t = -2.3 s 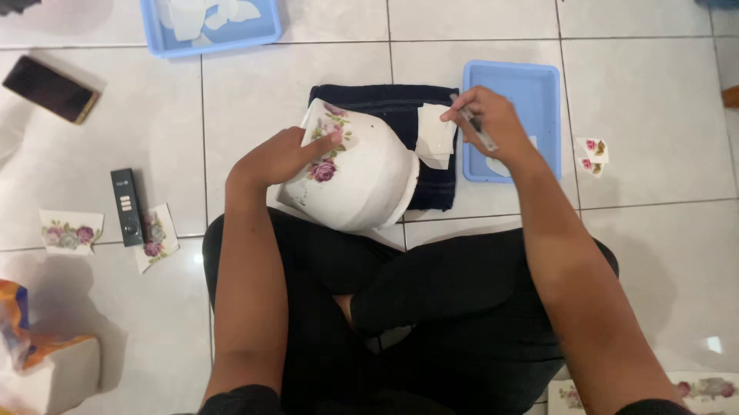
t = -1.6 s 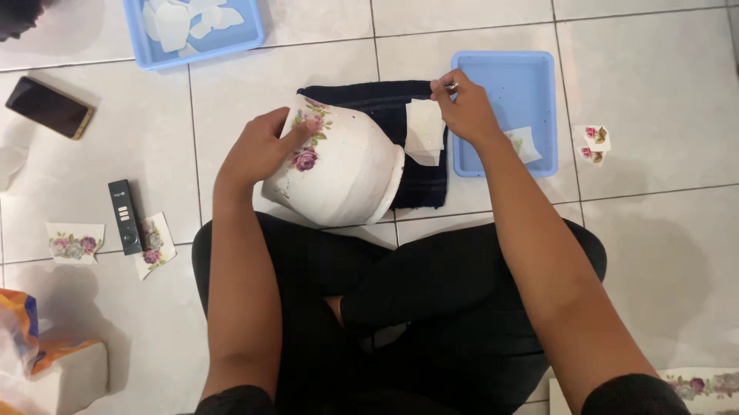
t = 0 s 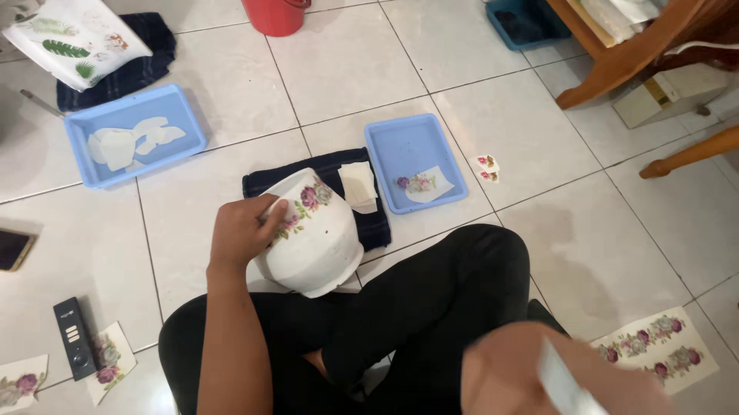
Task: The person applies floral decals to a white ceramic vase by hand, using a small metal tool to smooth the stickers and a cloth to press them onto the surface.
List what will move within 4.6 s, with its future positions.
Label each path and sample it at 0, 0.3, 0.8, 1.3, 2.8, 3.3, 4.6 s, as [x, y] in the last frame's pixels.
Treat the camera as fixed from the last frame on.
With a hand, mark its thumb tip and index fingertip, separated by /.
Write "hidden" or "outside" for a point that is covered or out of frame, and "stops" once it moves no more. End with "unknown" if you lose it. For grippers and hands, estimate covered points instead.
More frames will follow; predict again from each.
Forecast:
white ceramic vase with floral decals: [309, 234] [310, 232] [304, 222] [308, 224] [289, 225] [290, 223] [286, 218]
slim metal craft knife: hidden [436, 221] [342, 215] [362, 190] [358, 196] [360, 198] [320, 224]
left hand: [282, 203]/[278, 212] [296, 199]/[280, 196] [285, 187]/[278, 183] [296, 199]/[282, 189] [264, 202]/[262, 207] [281, 210]/[266, 202] [248, 177]/[279, 197]

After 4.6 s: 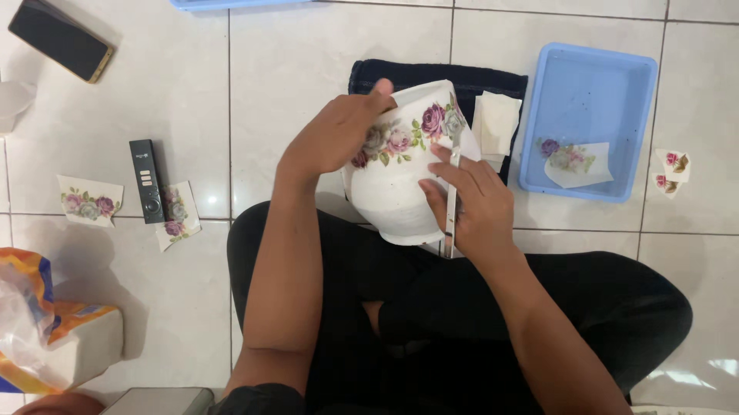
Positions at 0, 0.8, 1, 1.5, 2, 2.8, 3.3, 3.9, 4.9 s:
white ceramic vase with floral decals: [409, 165] [434, 156] [444, 165] [445, 165] [415, 178] [427, 170] [424, 168] [409, 169] [408, 163]
slim metal craft knife: [451, 194] [516, 166] [528, 169] [502, 179] [491, 197] [502, 169] [510, 181] [513, 163] [494, 167]
left hand: [384, 89]/[406, 125] [349, 77]/[359, 78] [347, 86]/[345, 91] [388, 97]/[389, 84] [390, 106]/[398, 110] [416, 154]/[413, 117] [405, 149]/[404, 112] [417, 150]/[413, 116] [408, 155]/[412, 121]
right hand: [423, 179]/[426, 172] [500, 140]/[514, 134] [506, 149]/[532, 132] [470, 171]/[495, 147] [467, 177]/[464, 154] [474, 156]/[468, 151] [489, 159]/[472, 155] [475, 133]/[478, 157] [453, 141]/[455, 164]

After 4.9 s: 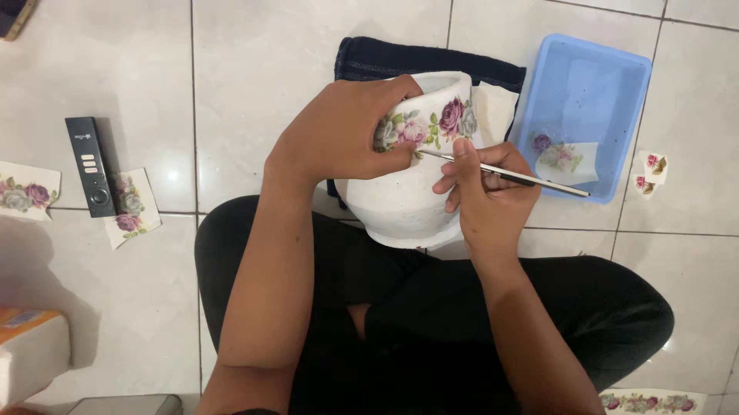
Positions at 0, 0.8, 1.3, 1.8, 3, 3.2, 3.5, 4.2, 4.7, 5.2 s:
white ceramic vase with floral decals: [410, 163] [407, 162] [404, 160] [405, 159] [399, 160] [397, 159] stops
slim metal craft knife: [503, 173] [498, 188] [502, 190] [503, 195] [477, 232] [474, 236] [471, 241] [459, 249] [465, 251] [498, 196]
left hand: [410, 154]/[416, 115] [408, 153]/[401, 132] [405, 152]/[376, 147] [404, 159]/[376, 127] [400, 164]/[404, 83] [401, 165]/[404, 82] [400, 164]/[402, 83] [411, 177]/[402, 79] [409, 173]/[404, 76] [397, 193]/[376, 151]
right hand: [461, 141]/[461, 166] [449, 154]/[456, 174] [452, 157]/[457, 177] [454, 161]/[457, 184] [439, 186]/[439, 202] [438, 189]/[444, 202] [437, 194]/[446, 206] [428, 202]/[442, 215] [435, 202]/[451, 221] [451, 183]/[460, 183]

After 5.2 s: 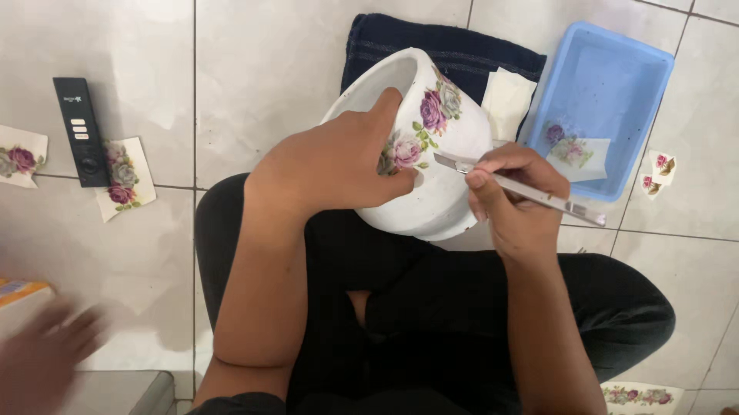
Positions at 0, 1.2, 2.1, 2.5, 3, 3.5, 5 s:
white ceramic vase with floral decals: [410, 145] [418, 162] [414, 163] [413, 163] [412, 161] [412, 160] [410, 155]
slim metal craft knife: [520, 189] [538, 185] [524, 187] [526, 189] [530, 181] [536, 175] [540, 172]
left hand: [414, 179]/[392, 133] [413, 202]/[424, 165] [417, 198]/[430, 165] [418, 194]/[424, 167] [416, 193]/[420, 165] [419, 185]/[407, 160] [406, 180]/[395, 158]
right hand: [471, 172]/[479, 172] [483, 174]/[488, 185] [460, 178]/[470, 188] [455, 182]/[469, 183] [463, 176]/[480, 178] [473, 164]/[484, 174] [499, 148]/[500, 167]

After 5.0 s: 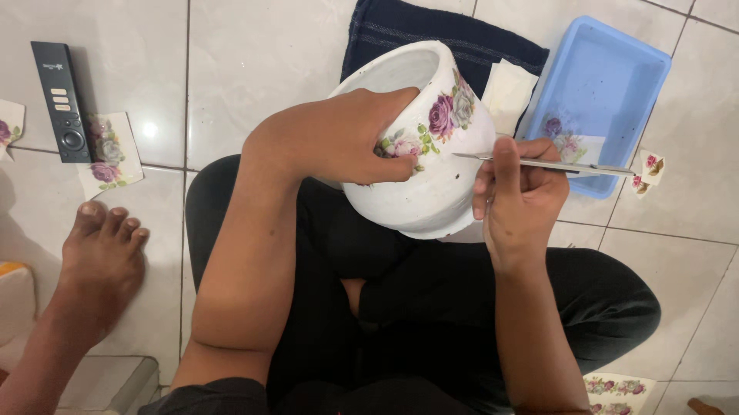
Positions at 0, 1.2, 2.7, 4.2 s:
slim metal craft knife: [544, 165] [524, 198] [501, 190] [485, 223]
left hand: [410, 167]/[399, 144] [404, 177]/[404, 147] [416, 166]/[403, 145] [429, 163]/[398, 132]
right hand: [504, 139]/[503, 158] [459, 171]/[474, 177] [465, 162]/[476, 164] [460, 208]/[469, 228]

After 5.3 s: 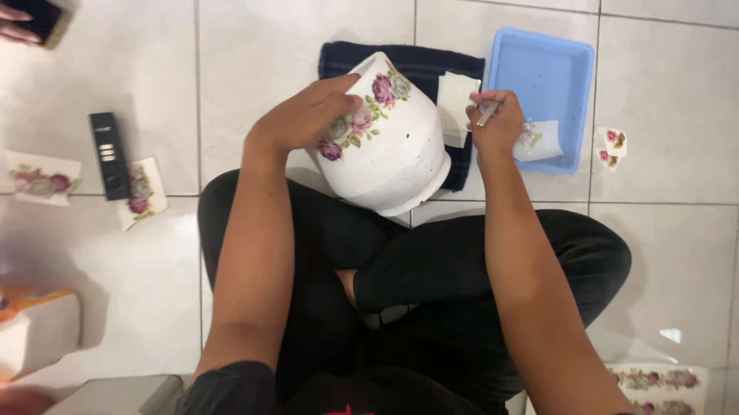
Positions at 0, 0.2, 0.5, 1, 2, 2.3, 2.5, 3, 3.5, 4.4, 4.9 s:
white ceramic vase with floral decals: [381, 136] [380, 140] [378, 143] [384, 135] [384, 135] [384, 139] [386, 128] [387, 110] [392, 111] [384, 114] [382, 115]
slim metal craft knife: [488, 112] [496, 112] [493, 119] [488, 119] [526, 107] [569, 144] [530, 130] [468, 125] [469, 132] [439, 163] [440, 159]
left hand: [361, 99]/[366, 108] [343, 110]/[330, 115] [341, 110]/[334, 129] [344, 77]/[350, 66] [350, 114]/[344, 75] [355, 107]/[349, 80] [371, 100]/[354, 66] [372, 101]/[367, 88] [383, 111]/[373, 122] [377, 125]/[357, 137] [377, 131]/[358, 137]
right hand: [470, 103]/[483, 98] [479, 90]/[486, 105] [474, 97]/[491, 104] [457, 106]/[466, 109] [521, 79]/[510, 73] [544, 79]/[519, 103] [502, 97]/[506, 96] [434, 104]/[428, 110] [425, 114]/[429, 115] [395, 141]/[410, 146] [395, 141]/[411, 143]

